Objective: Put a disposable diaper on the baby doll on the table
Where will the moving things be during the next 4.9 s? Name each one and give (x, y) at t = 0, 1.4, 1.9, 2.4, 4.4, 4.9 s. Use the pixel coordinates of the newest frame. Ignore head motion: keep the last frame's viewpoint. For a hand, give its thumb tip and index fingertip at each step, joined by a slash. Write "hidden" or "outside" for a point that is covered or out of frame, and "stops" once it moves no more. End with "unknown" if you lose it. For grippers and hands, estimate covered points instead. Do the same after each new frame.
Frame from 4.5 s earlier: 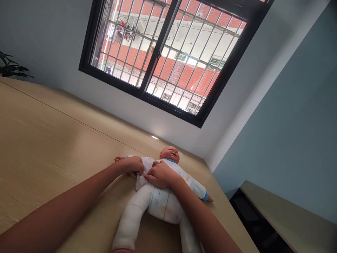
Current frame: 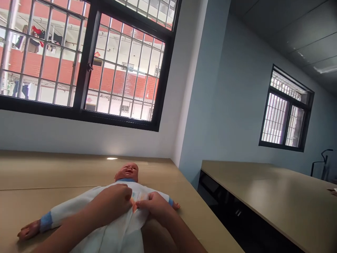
white patterned disposable diaper: (120, 228) (114, 229) (113, 224) (110, 228) (101, 230) (103, 230)
left hand: (129, 198)/(127, 205) (143, 202)/(137, 209) (144, 218)/(137, 213) (134, 217)/(134, 212) unknown
right hand: (135, 206)/(137, 206) (138, 195)/(143, 200) (148, 225)/(150, 224) (147, 225)/(148, 223) (142, 209)/(145, 204) (147, 204)/(151, 200)

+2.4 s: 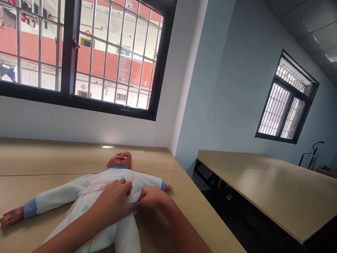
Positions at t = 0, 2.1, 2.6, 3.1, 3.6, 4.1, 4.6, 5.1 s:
white patterned disposable diaper: (101, 213) (93, 215) (94, 215) (98, 212) (95, 213) (94, 215) (93, 215) (93, 218)
right hand: (140, 210)/(140, 208) (134, 195)/(138, 190) (140, 190)/(145, 187) (142, 190)/(146, 187) (141, 191)/(145, 188) (139, 189)/(143, 187) (124, 187)/(127, 184) (111, 188)/(114, 189)

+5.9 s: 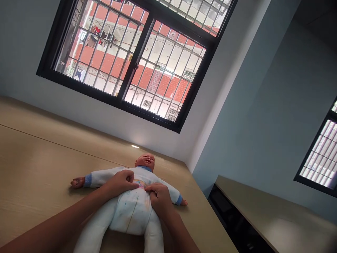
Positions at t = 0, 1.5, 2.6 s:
left hand: (138, 185)/(129, 184) (130, 179)/(116, 186) (115, 193)/(120, 188)
right hand: (152, 193)/(142, 191) (155, 189)/(160, 198) (155, 205)/(157, 204)

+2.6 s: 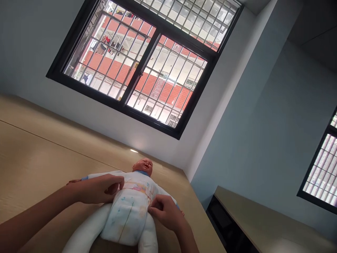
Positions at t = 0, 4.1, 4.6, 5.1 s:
left hand: (111, 198)/(116, 193) (117, 194)/(116, 195) stops

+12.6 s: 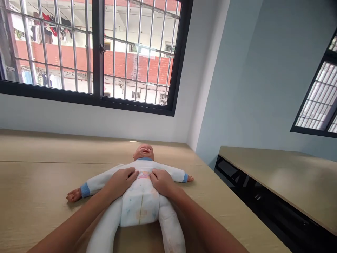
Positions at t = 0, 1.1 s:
right hand: (151, 174)/(155, 180) (165, 175)/(165, 179)

